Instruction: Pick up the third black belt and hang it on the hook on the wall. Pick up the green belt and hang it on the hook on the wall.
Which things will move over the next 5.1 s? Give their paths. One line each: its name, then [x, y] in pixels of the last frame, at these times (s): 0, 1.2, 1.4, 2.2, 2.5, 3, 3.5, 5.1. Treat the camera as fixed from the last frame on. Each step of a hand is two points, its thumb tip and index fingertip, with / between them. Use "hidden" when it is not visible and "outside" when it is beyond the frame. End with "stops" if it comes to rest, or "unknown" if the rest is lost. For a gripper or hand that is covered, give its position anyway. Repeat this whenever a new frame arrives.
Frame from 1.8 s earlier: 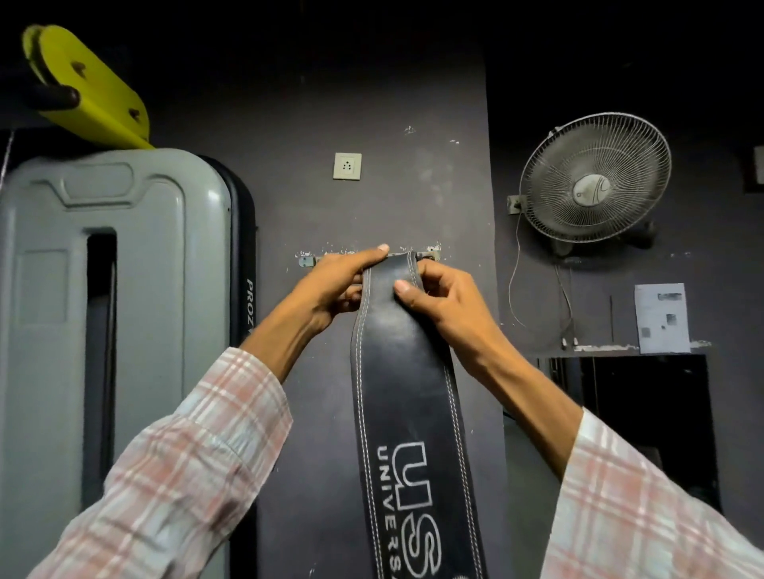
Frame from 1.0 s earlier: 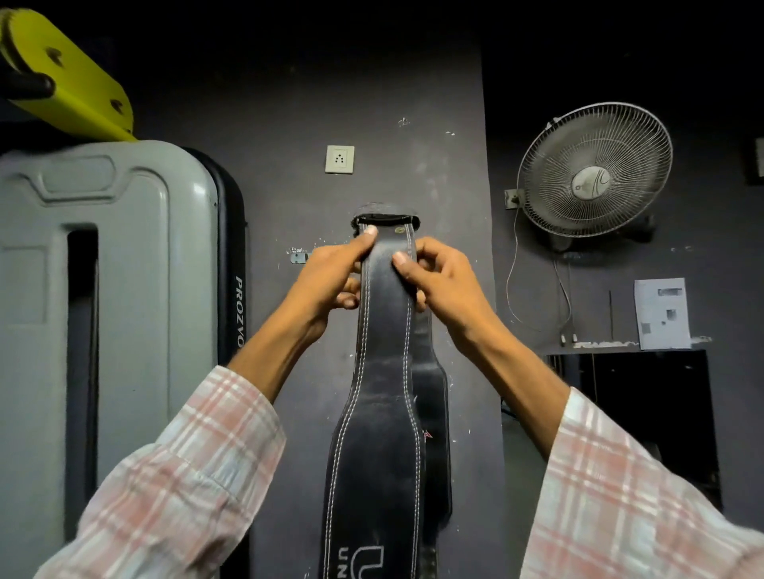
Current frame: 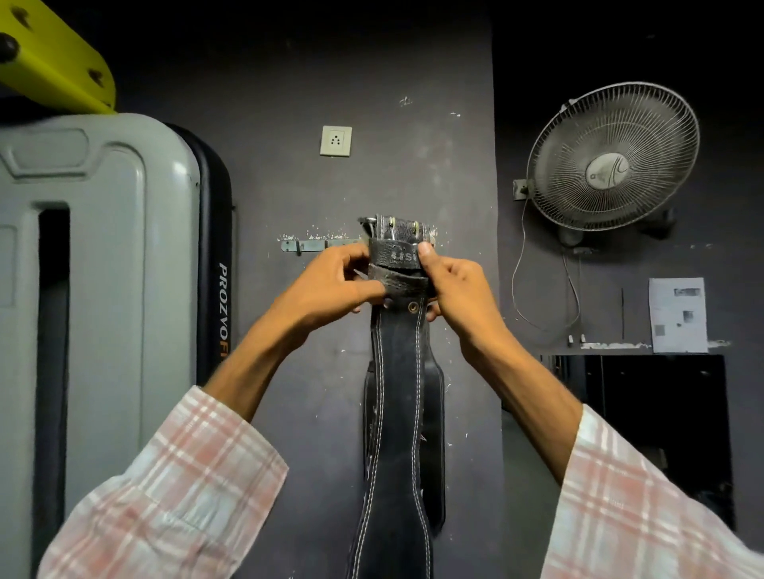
black leather weightlifting belt: [396, 430] [345, 394] [334, 383] [358, 368] [358, 376] [352, 405] stops
left hand: [385, 287]/[394, 269] [340, 267]/[328, 262] [341, 260]/[333, 240] [349, 258]/[335, 240] [345, 265]/[337, 248] [323, 337]/[322, 322] [313, 497]/[317, 476] outside
right hand: [424, 242]/[410, 281] [357, 279]/[366, 268] [356, 272]/[366, 258] [364, 266]/[370, 244] [363, 270]/[370, 250] [355, 323]/[358, 312] [352, 480]/[355, 468] outside

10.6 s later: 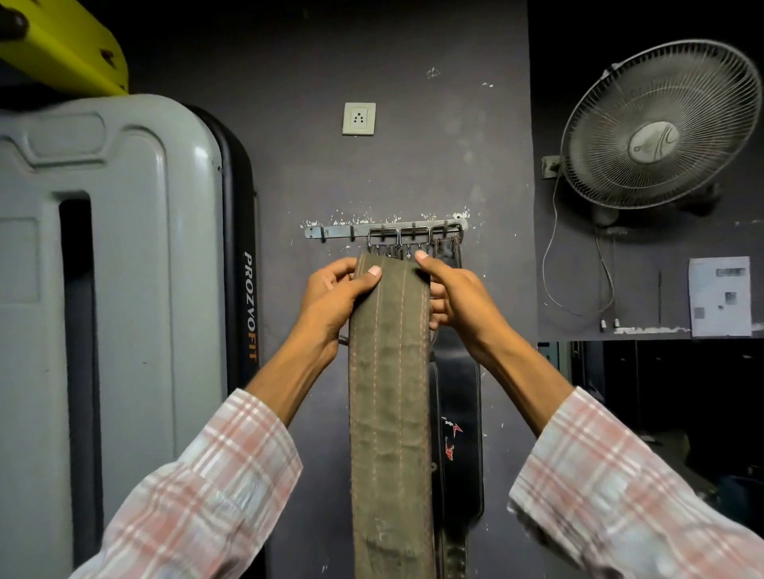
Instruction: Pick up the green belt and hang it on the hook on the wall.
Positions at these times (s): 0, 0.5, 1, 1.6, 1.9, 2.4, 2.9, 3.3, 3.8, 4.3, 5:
olive green weightlifting belt: [392, 418] [378, 421] [401, 413] [404, 398] [392, 381] [355, 356] [356, 334] [365, 339] [357, 345] [353, 432] [353, 432]
left hand: [377, 275]/[379, 270] [376, 259]/[379, 278] [403, 313]/[404, 311] [375, 276]/[364, 315] [353, 277]/[354, 295] [341, 260]/[341, 270] [338, 237]/[334, 225] [337, 247]/[327, 232] [342, 259]/[326, 240] [342, 305]/[330, 286] [357, 536]/[351, 512]
right hand: [412, 256]/[408, 276] [400, 298]/[400, 281] [431, 278]/[426, 287] [409, 294]/[403, 288] [386, 278]/[384, 289] [367, 258]/[372, 269] [358, 235]/[371, 228] [357, 242]/[370, 224] [356, 254]/[369, 225] [361, 302]/[373, 280] [383, 530]/[386, 510]

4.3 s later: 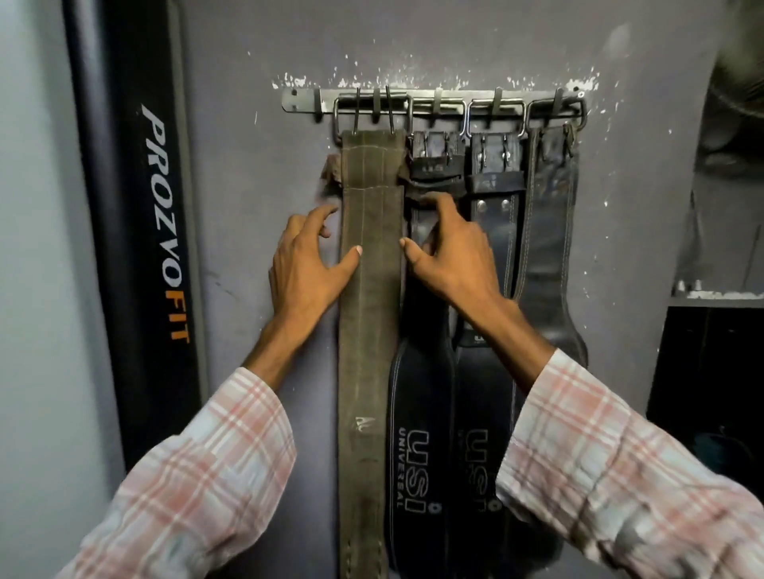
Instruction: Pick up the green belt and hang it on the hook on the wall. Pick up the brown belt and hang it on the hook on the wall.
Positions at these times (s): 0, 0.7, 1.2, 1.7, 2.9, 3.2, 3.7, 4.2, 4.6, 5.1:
left hand: [359, 246]/[334, 206] outside outside outside outside outside outside unknown
right hand: [399, 241]/[423, 198] outside outside outside outside outside outside outside unknown

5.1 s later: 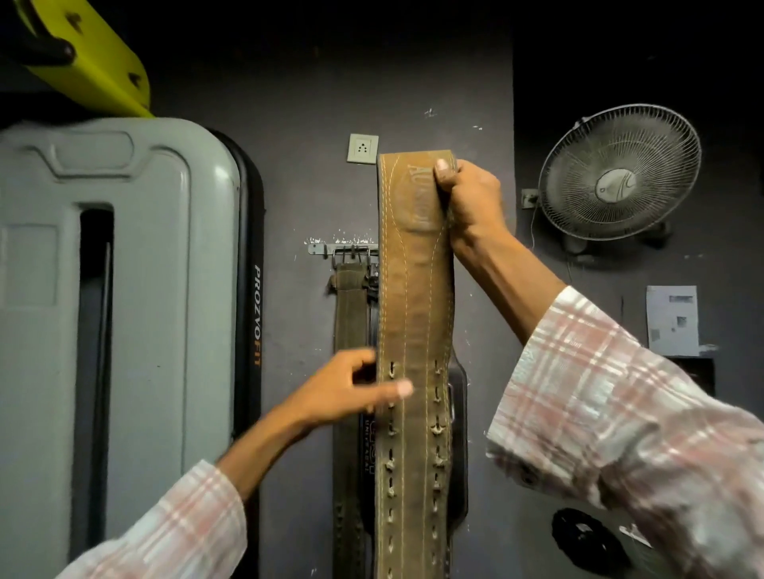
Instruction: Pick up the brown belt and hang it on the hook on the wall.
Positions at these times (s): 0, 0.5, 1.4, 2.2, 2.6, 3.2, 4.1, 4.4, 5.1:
brown leather weightlifting belt: [414, 334] [418, 356] [440, 359] [452, 394] [431, 407] [421, 413] [326, 391] [315, 401] [352, 374]
left hand: [413, 388]/[407, 379] [406, 202]/[410, 208] [430, 246]/[433, 238] [443, 275]/[439, 249] [418, 267]/[416, 269] [402, 259]/[403, 278] [325, 297]/[328, 292] [311, 250]/[322, 275] [342, 305]/[333, 293]
right hand: [435, 177]/[431, 180] [430, 250]/[425, 240] [457, 222]/[466, 236] [452, 242]/[447, 249] [434, 298]/[428, 282] [423, 293]/[422, 281] [367, 255]/[364, 258] [336, 290]/[355, 255] [357, 260]/[358, 252]

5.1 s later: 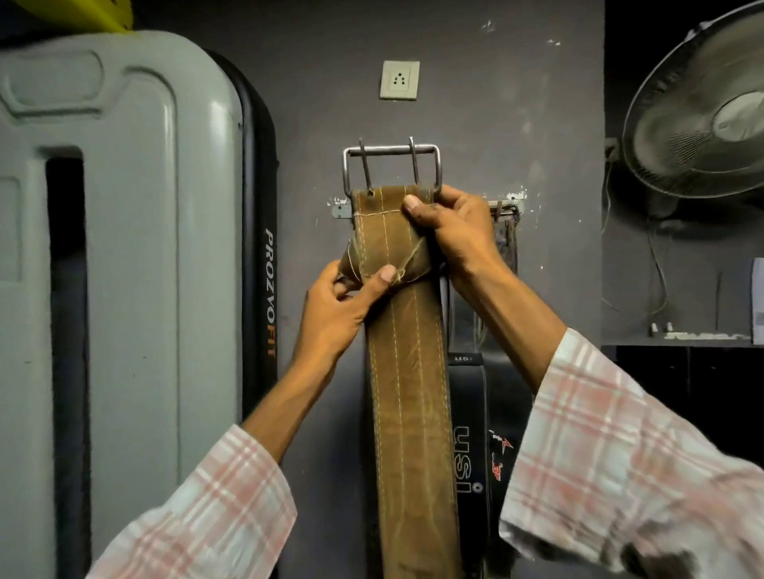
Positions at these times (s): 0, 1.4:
brown leather weightlifting belt: [408, 382] [350, 328]
left hand: [389, 272]/[372, 256] [337, 218]/[329, 200]
right hand: [408, 205]/[409, 195] [357, 220]/[383, 196]

